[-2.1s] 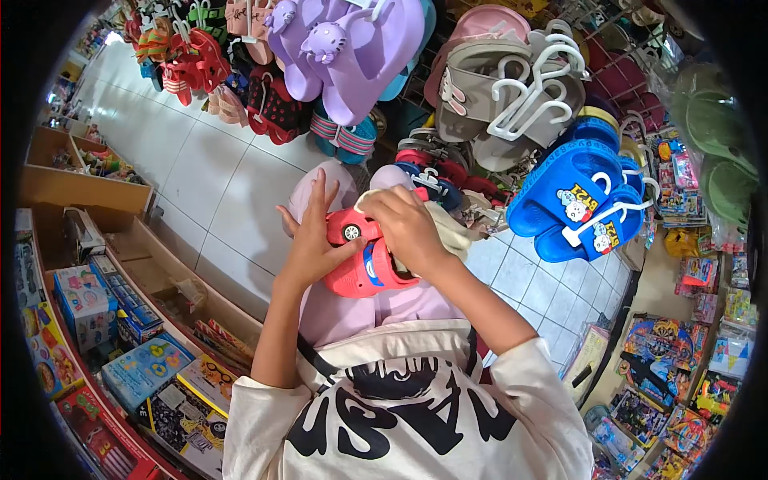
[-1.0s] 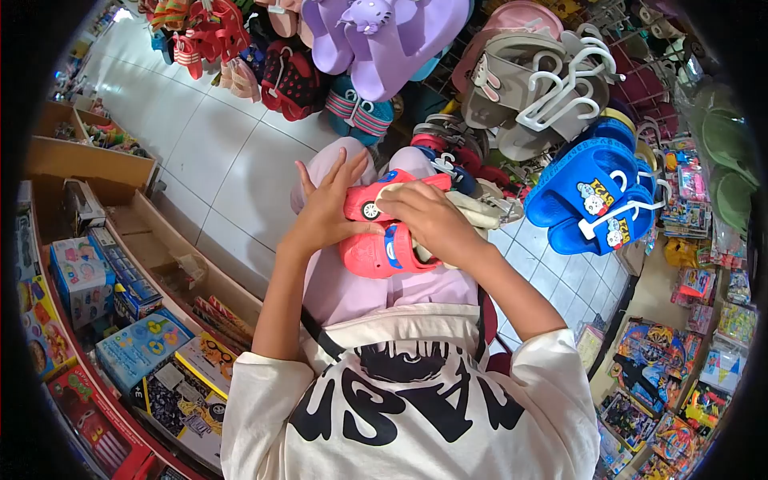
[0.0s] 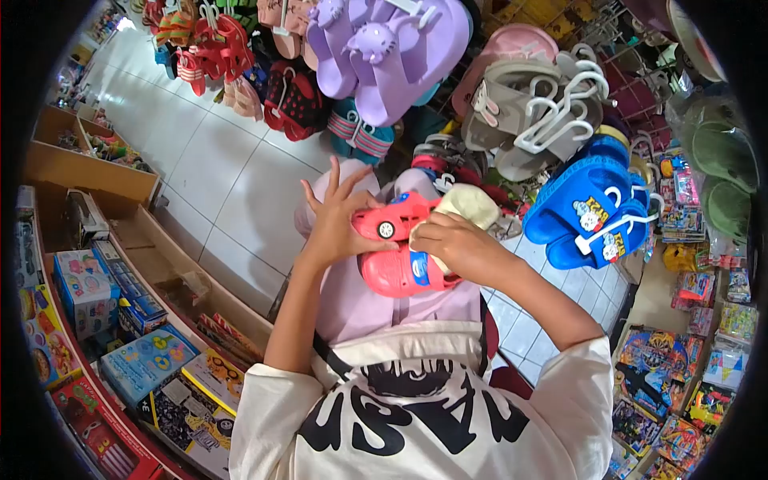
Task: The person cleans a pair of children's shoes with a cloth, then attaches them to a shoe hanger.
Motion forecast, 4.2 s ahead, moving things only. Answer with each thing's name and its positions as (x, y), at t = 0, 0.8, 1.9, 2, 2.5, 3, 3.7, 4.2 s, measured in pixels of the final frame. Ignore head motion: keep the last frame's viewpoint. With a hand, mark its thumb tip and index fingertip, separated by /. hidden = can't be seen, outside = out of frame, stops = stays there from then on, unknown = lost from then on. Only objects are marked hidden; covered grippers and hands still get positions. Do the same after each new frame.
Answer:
pale yellow cloth: (461, 212) (484, 243) (483, 237) (487, 238) (480, 236) (479, 236) (468, 247) (491, 253)
left hand: (392, 247)/(371, 214) (384, 250)/(363, 219) (382, 257)/(364, 223) (384, 257)/(366, 223) (384, 258)/(370, 220) (389, 261)/(371, 218) (387, 255)/(372, 214) (375, 265)/(365, 215)
right hand: (434, 257)/(418, 246) (480, 221)/(465, 215) (423, 250)/(418, 237) (434, 254)/(429, 241) (422, 252)/(414, 237) (422, 251)/(412, 238) (462, 251)/(454, 237) (502, 228)/(499, 220)

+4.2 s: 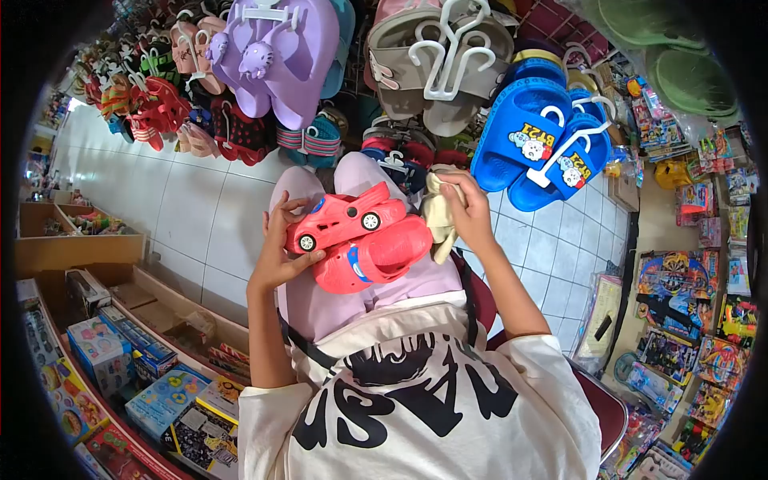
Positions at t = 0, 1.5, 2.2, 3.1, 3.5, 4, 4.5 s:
red car-shaped children's clog: (343, 220) (350, 207) (344, 214) (336, 209) (318, 208) (329, 202) (343, 195)
pale yellow cloth: (439, 214) (391, 192) (399, 201) (420, 198) (355, 200) (384, 207) (358, 173)
left hand: (326, 257)/(307, 213) (335, 246)/(339, 206) (337, 245)/(323, 220) (340, 240)/(313, 188) (334, 226)/(295, 185) (339, 221)/(301, 182) (356, 207)/(327, 154)
right hand: (444, 186)/(438, 179) (392, 197)/(382, 188) (394, 195)/(391, 188) (418, 198)/(393, 186) (343, 200)/(319, 192) (382, 204)/(360, 201) (358, 120)/(350, 97)

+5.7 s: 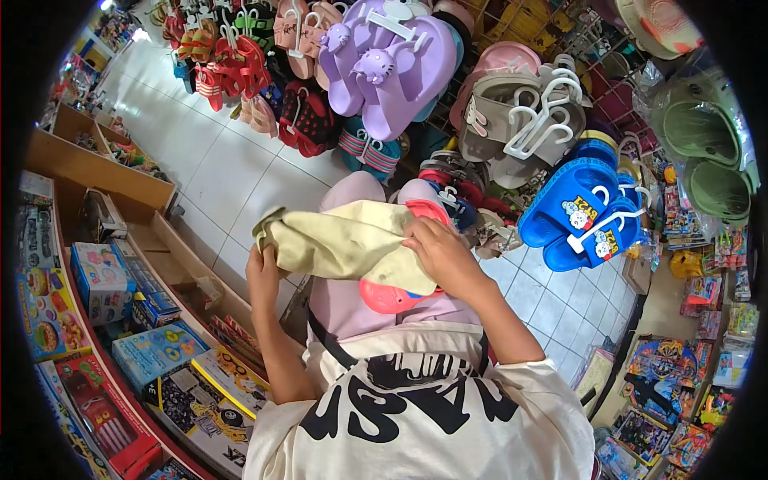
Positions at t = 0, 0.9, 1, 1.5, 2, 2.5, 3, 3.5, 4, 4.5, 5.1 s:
red car-shaped children's clog: (414, 214) (399, 214) (400, 219) (391, 227) (395, 231) (401, 226) (396, 227) (399, 230) (395, 232) (393, 230) (407, 229)
pale yellow cloth: (344, 244) (341, 239) (344, 245) (345, 228) (342, 223) (334, 224) (340, 215) (336, 222) (350, 197) (333, 230) (366, 230)
left hand: (269, 248)/(267, 238) (391, 223)/(380, 201) (396, 242)/(390, 216) (352, 240)/(356, 229) (365, 254)/(377, 239) (388, 235)/(401, 207) (356, 242)/(368, 224) (378, 234)/(389, 218) (361, 189)/(364, 172) (351, 266)/(367, 256) (389, 223)/(398, 197)
right hand: (406, 246)/(408, 235) (409, 229)/(403, 202) (413, 243)/(406, 207) (416, 247)/(406, 209) (411, 253)/(404, 214) (412, 249)/(414, 204) (409, 251)/(411, 208) (413, 251)/(413, 208) (411, 259)/(419, 207) (416, 247)/(423, 212) (415, 237)/(420, 204)

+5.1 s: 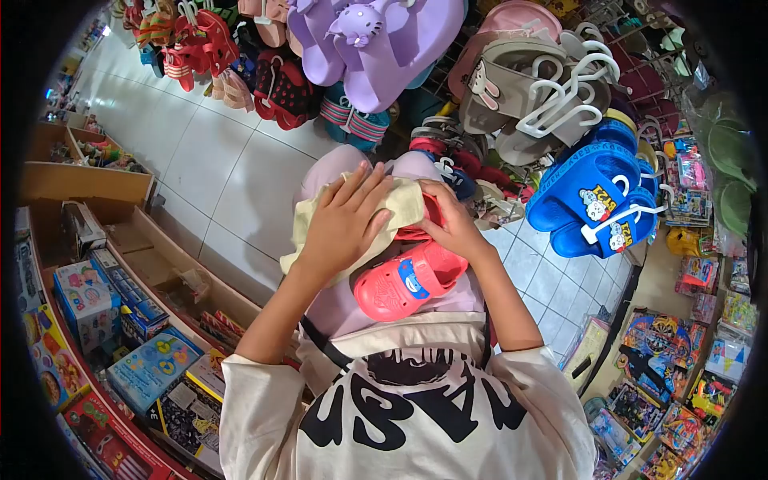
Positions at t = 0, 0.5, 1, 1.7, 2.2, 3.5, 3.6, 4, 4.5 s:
red car-shaped children's clog: (402, 216) (400, 211) (385, 210) (388, 208) (389, 201) (381, 208) (379, 206) (382, 221) (391, 216)
pale yellow cloth: (354, 222) (360, 224) (310, 216) (345, 226) (352, 222) (328, 206) (324, 214) (294, 220) (328, 225)
left hand: (381, 212)/(390, 181) (378, 200)/(378, 184) (272, 179)/(287, 165) (339, 192)/(342, 180) (368, 232)/(383, 206) (361, 242)/(366, 218) (338, 240)/(340, 219) (323, 232)/(307, 205) (347, 248)/(364, 240)
right hand: (411, 224)/(416, 186) (408, 242)/(418, 185) (405, 243)/(419, 184) (402, 239)/(403, 177) (402, 234)/(388, 187) (401, 233)/(393, 185) (402, 231)/(393, 182) (404, 231)/(391, 188) (403, 223)/(396, 190)

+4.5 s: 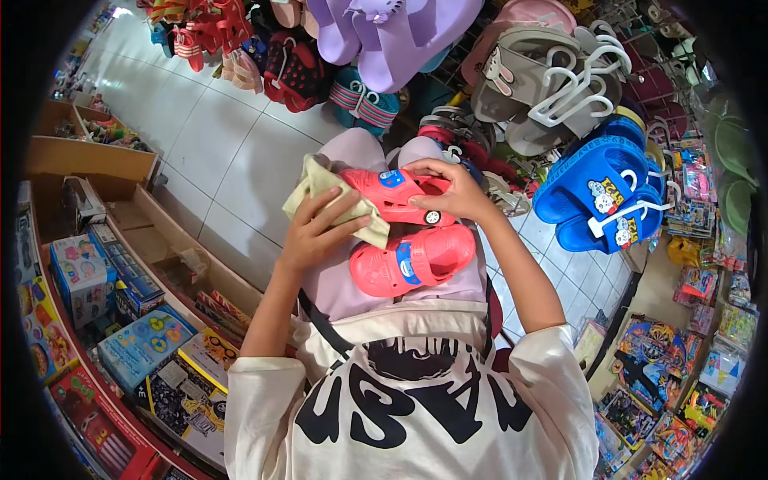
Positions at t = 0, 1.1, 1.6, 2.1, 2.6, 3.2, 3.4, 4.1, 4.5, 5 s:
red car-shaped children's clog: (398, 197) (390, 205) (384, 205) (385, 207) (382, 203) (384, 207) (383, 204) (379, 205) (383, 206) (391, 201)
pale yellow cloth: (334, 202) (320, 212) (301, 199) (302, 192) (338, 206) (312, 215) (332, 211) (329, 218) (319, 209) (315, 204)
left hand: (351, 227)/(370, 218) (342, 237)/(340, 219) (295, 202)/(299, 188) (296, 177)/(307, 167) (348, 223)/(338, 208) (319, 226)/(311, 210) (342, 224)/(330, 207) (340, 225)/(326, 203) (332, 221)/(328, 200) (349, 198)/(348, 179)
right hand: (410, 204)/(404, 170) (416, 221)/(407, 180) (411, 222)/(404, 179) (411, 225)/(405, 183) (409, 225)/(404, 182) (410, 226)/(404, 182) (409, 223)/(405, 181) (408, 225)/(403, 182) (411, 228)/(404, 185) (427, 226)/(409, 198)

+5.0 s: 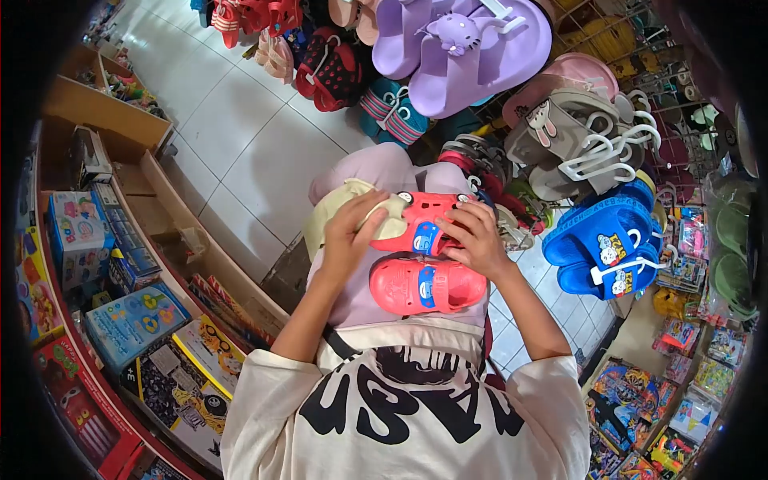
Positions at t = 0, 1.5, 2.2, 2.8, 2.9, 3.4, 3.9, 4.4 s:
red car-shaped children's clog: (418, 223) (499, 190) (445, 286) (426, 272) (424, 275) (416, 275) (422, 267) (417, 268)
red car-shaped children's clog: (427, 286) (458, 223) (446, 214) (437, 214) stops
pale yellow cloth: (348, 214) (307, 220) (367, 230) (292, 218) (290, 220) (299, 230) (366, 242) (364, 245)
left hand: (383, 214)/(384, 195) (268, 202)/(289, 197) (425, 254)/(429, 244) (231, 201)/(258, 187) (224, 204)/(251, 190) (246, 222)/(271, 209) (388, 296)/(395, 283) (394, 288)/(390, 269)
right hand: (446, 252)/(437, 223) (504, 222)/(505, 189) (496, 198)/(496, 178) (459, 297)/(446, 256) (454, 299)/(449, 256) (440, 302)/(448, 254) (433, 293)/(463, 241) (435, 297)/(457, 241)

